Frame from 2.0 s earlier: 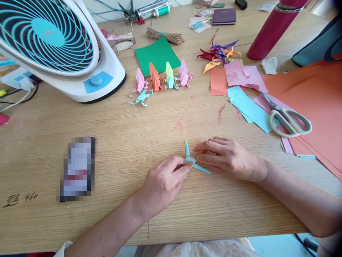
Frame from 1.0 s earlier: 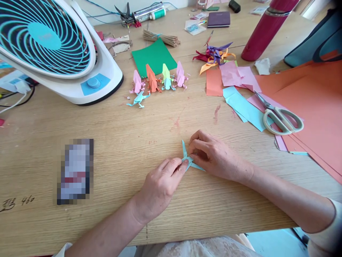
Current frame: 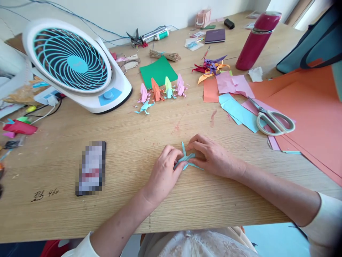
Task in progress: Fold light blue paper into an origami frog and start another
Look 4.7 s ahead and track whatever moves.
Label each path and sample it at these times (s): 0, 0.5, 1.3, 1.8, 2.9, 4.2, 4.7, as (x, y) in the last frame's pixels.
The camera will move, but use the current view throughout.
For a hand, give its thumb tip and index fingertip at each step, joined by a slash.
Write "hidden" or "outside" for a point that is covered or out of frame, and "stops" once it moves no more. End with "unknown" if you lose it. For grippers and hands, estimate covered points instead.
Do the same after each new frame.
light blue origami frog: (185, 160) (187, 154) (192, 149) (185, 149) (184, 150) (184, 150) (179, 147)
left hand: (184, 162)/(185, 160) (189, 155)/(182, 146) (195, 145)/(189, 150) (188, 145)/(183, 148) (188, 145)/(182, 145) (189, 147)/(185, 150) (182, 140)/(179, 145)
right hand: (189, 160)/(186, 153) (197, 148)/(196, 136) (193, 149)/(197, 153) (185, 148)/(189, 151) (183, 151)/(185, 153) (180, 154)/(185, 160) (181, 155)/(183, 154)

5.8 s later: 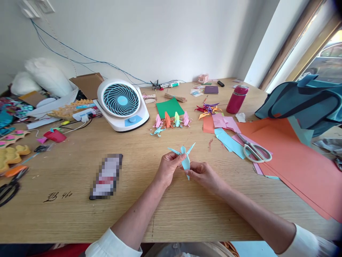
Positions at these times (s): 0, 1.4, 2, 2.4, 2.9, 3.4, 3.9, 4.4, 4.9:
light blue origami frog: (185, 161) (186, 160) (183, 159) (189, 172) (187, 180) (186, 181) (186, 180) stops
left hand: (187, 155)/(183, 162) (186, 154)/(181, 162) (185, 154)/(180, 158) (194, 165)/(180, 156) (187, 172)/(184, 175) (183, 180)/(188, 178) (183, 189)/(190, 179) (188, 196)/(189, 179) (186, 197)/(190, 180)
right hand: (184, 171)/(188, 178) (185, 172)/(185, 176) (186, 179)/(189, 183) (196, 166)/(193, 168) (192, 173)/(186, 175) (192, 174)/(187, 177) (194, 174)/(190, 179) (194, 175)/(190, 179) (189, 166)/(187, 164)

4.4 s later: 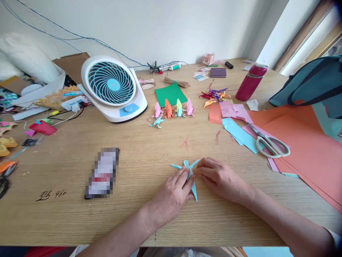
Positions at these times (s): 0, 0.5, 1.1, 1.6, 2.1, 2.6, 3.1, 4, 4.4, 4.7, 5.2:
left hand: (193, 195)/(195, 176) (191, 195)/(195, 177) (192, 206)/(198, 181) (196, 219)/(200, 188) (197, 225)/(200, 189) (197, 229)/(200, 190) (197, 216)/(197, 190) (191, 187)/(195, 177) stops
right hand: (201, 173)/(196, 177) (194, 162)/(192, 159) (196, 161)/(192, 162) (201, 161)/(194, 162) (196, 173)/(192, 169) (195, 170)/(194, 170) (200, 173)/(192, 173) (200, 174)/(197, 174) stops

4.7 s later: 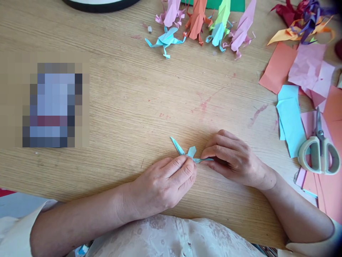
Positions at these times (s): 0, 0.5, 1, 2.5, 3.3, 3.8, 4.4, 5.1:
light blue origami frog: (190, 155) (190, 155) (190, 155) (190, 155) (190, 154) (191, 154) (190, 156) (187, 168)
left hand: (189, 179)/(195, 168) (188, 177)/(197, 166) (190, 178)/(197, 166) (188, 179)/(195, 167) (186, 172)/(192, 166) (188, 175)/(201, 161) (187, 175)/(199, 164) (189, 172)/(197, 165)
right hand: (206, 160)/(203, 161) (208, 162)/(204, 162) (206, 162)/(204, 162) (201, 151)/(205, 155) (202, 152)/(202, 146) (210, 152)/(201, 152) (208, 156)/(196, 151) (210, 159)/(202, 159)

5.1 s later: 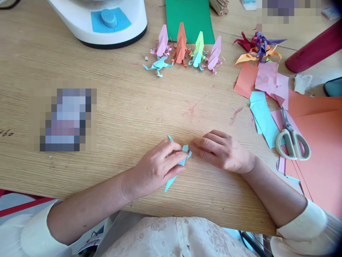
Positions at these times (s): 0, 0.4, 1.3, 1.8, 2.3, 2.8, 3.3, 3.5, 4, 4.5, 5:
light blue origami frog: (181, 161) (179, 161) (181, 175) (178, 180) (178, 180) (180, 175) (181, 166) (178, 167) (173, 169) (177, 171) (178, 173)
left hand: (183, 164)/(189, 157) (183, 165)/(189, 148) (195, 165)/(189, 166) (194, 169)/(192, 172) (196, 172)/(190, 173) (196, 166)/(188, 167) (195, 155)/(193, 156) (196, 154)/(191, 157) (194, 151)/(191, 157) (198, 155)/(195, 159) (192, 156)/(193, 159)
right hand: (199, 151)/(194, 153) (198, 154)/(189, 155) (202, 159)/(202, 157) (208, 163)/(194, 163) (208, 164)/(200, 165) (204, 161)/(201, 163) (203, 155)/(201, 155) (200, 157)/(200, 157) (202, 161)/(197, 161) (205, 165)/(196, 166) (201, 159)/(201, 163)

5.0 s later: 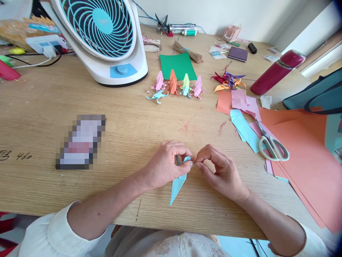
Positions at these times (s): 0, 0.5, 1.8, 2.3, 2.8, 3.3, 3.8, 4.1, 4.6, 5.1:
light blue origami frog: (180, 178) (181, 176) (179, 173) (189, 168) (191, 162) (193, 162) (194, 160) (194, 160) (194, 161) (194, 163)
left hand: (190, 162)/(191, 165) (196, 162)/(192, 165) (190, 153)/(188, 159) (189, 145)/(192, 136) (194, 154)/(186, 131) (196, 153)/(184, 132) (196, 152)/(185, 133) (195, 150)/(184, 133) (195, 151)/(185, 135) (197, 153)/(187, 136)
right hand: (198, 164)/(198, 166) (196, 158)/(198, 158) (190, 165)/(187, 168) (189, 162)/(194, 171) (190, 162)/(192, 160) (194, 157)/(196, 163) (194, 158)/(195, 158) (196, 155)/(194, 158) (195, 158)/(195, 162) (193, 161)/(193, 159)

